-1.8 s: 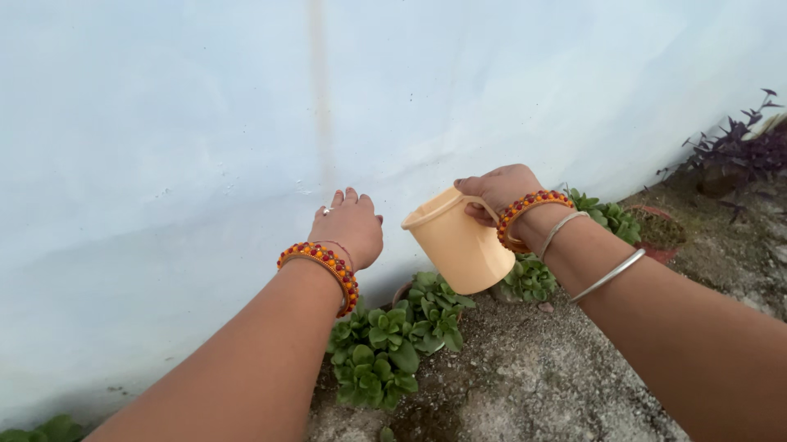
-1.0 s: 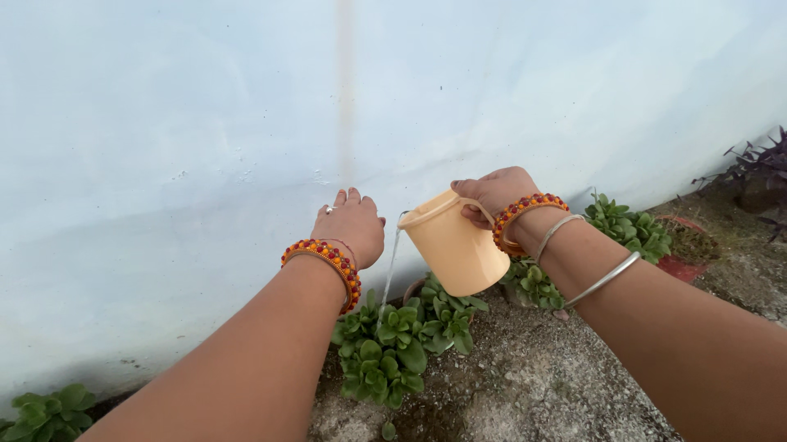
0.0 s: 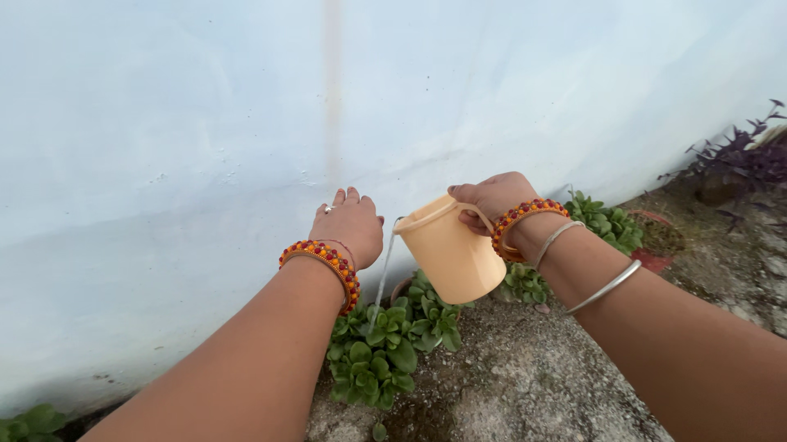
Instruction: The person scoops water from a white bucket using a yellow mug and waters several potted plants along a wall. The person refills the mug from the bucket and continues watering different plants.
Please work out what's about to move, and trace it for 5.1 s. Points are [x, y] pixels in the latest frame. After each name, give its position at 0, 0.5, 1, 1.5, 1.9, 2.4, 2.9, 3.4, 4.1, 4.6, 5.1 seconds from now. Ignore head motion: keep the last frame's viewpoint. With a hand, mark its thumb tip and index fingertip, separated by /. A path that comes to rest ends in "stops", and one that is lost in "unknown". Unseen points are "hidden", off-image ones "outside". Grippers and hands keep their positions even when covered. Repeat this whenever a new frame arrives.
yellow plastic mug: [450, 249] [451, 264] [442, 254] [471, 225] [465, 230] [465, 229] [462, 227] [465, 231] [461, 230] [476, 226] [491, 234]
left hand: [376, 219]/[361, 208] [379, 222]/[367, 209] [377, 215]/[364, 212] [384, 220]/[368, 208] [385, 226]/[368, 202] [377, 235]/[374, 198] [373, 236]/[371, 201] [373, 237]/[369, 204] [384, 237]/[370, 214] [403, 231]/[382, 207] [399, 223]/[381, 203]
right hand: [451, 184]/[465, 203] [453, 198]/[465, 215] [460, 189]/[465, 206] [459, 179]/[470, 186] [453, 179]/[468, 190] [449, 177]/[468, 188] [447, 176]/[469, 187] [448, 180]/[469, 192] [483, 171]/[489, 182] [479, 169]/[485, 181] [478, 185]/[495, 197]

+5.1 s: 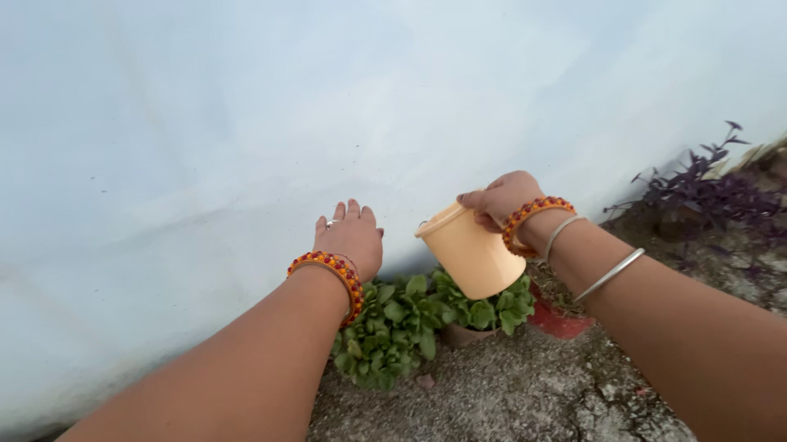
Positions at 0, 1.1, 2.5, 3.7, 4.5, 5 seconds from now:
yellow plastic mug: [473, 249] [470, 243] [453, 237] [470, 234] [472, 223] [480, 237]
right hand: [462, 196]/[480, 210] [459, 188]/[482, 201] [450, 181]/[469, 196] [452, 196]/[475, 186] [452, 184]/[481, 172] [457, 197]/[484, 200]

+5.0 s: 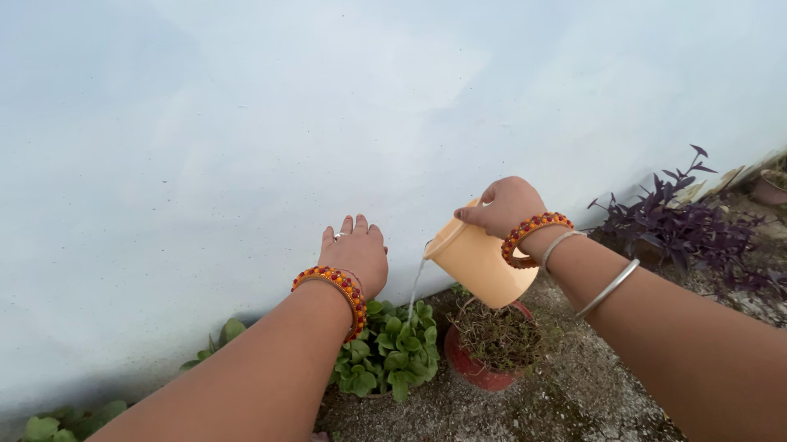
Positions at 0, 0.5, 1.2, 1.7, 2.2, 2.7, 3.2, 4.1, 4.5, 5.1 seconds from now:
yellow plastic mug: [482, 259] [466, 261] [484, 256] [473, 271] [484, 266] [514, 260] [509, 270] [485, 245] [463, 239] [459, 261]
left hand: [379, 249]/[370, 229] [378, 251]/[364, 235] [378, 251]/[367, 229] [390, 247]/[378, 231] [419, 253]/[404, 239] [430, 257]/[412, 230] [425, 252]/[409, 227] [417, 247]/[400, 223] [397, 251]/[376, 226] [372, 297]/[347, 269]
right hand: [460, 215]/[489, 219] [444, 219]/[471, 216] [464, 214]/[496, 201] [474, 217]/[493, 229] [487, 227]/[510, 216] [501, 226]/[515, 221] [492, 236]/[508, 229] [466, 212]/[481, 199] [445, 212]/[455, 195] [436, 238]/[444, 218]

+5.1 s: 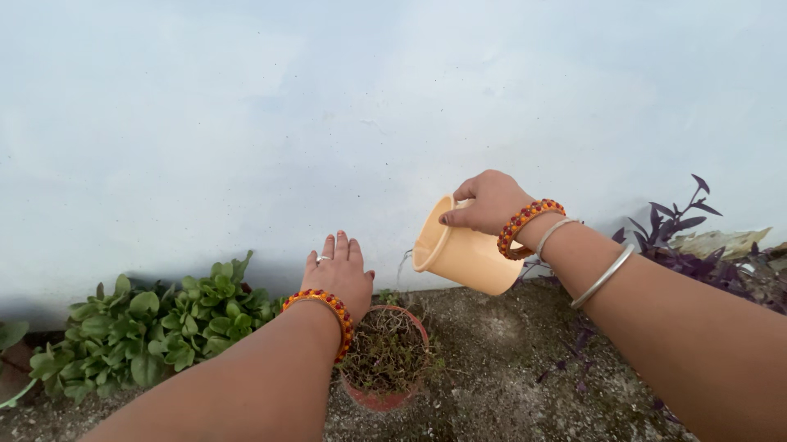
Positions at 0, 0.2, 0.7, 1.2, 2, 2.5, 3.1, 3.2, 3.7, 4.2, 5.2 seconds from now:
yellow plastic mug: [467, 249] [469, 254] [461, 244] [451, 234] [456, 220] [473, 220] [492, 234] [493, 236] [499, 249] [489, 261] [456, 257]
right hand: [446, 221]/[461, 200] [445, 226]/[463, 205] [438, 218]/[455, 195] [425, 207]/[443, 184] [430, 192]/[451, 170] [446, 189]/[467, 170] [463, 205]/[484, 189] [464, 208]/[486, 191] [468, 220]/[490, 204] [458, 234]/[479, 214] [426, 230]/[441, 206]

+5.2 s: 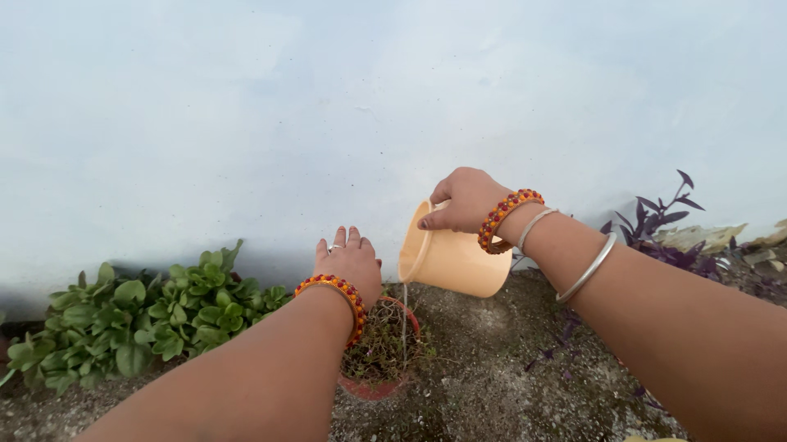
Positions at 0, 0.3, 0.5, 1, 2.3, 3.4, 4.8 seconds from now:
yellow plastic mug: [454, 254] [438, 240] [429, 233] [425, 232] [419, 228] [424, 217] [566, 231]
left hand: [373, 264]/[360, 239] [363, 259]/[350, 234] [357, 258]/[344, 234] [354, 259]/[346, 239] [358, 255]/[348, 230] [363, 253]/[351, 238] [488, 243]/[468, 237]
right hand: [424, 227]/[439, 203] [407, 217]/[417, 192] [402, 215]/[407, 192] [408, 221]/[405, 195] [411, 221]/[401, 194] [418, 236]/[404, 209] [585, 236]/[600, 214]

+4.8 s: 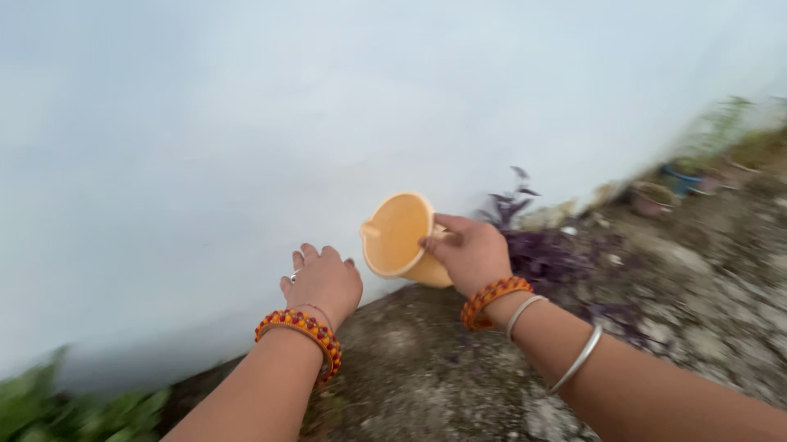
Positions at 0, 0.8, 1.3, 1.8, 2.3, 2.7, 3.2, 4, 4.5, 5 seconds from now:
yellow plastic mug: [409, 239] [696, 242] outside outside outside outside outside outside outside outside
left hand: [346, 264]/[330, 260] [671, 179]/[683, 198] outside outside outside outside outside outside outside outside
right hand: [424, 241]/[436, 218] [772, 223]/[752, 242] outside outside outside outside outside outside outside outside

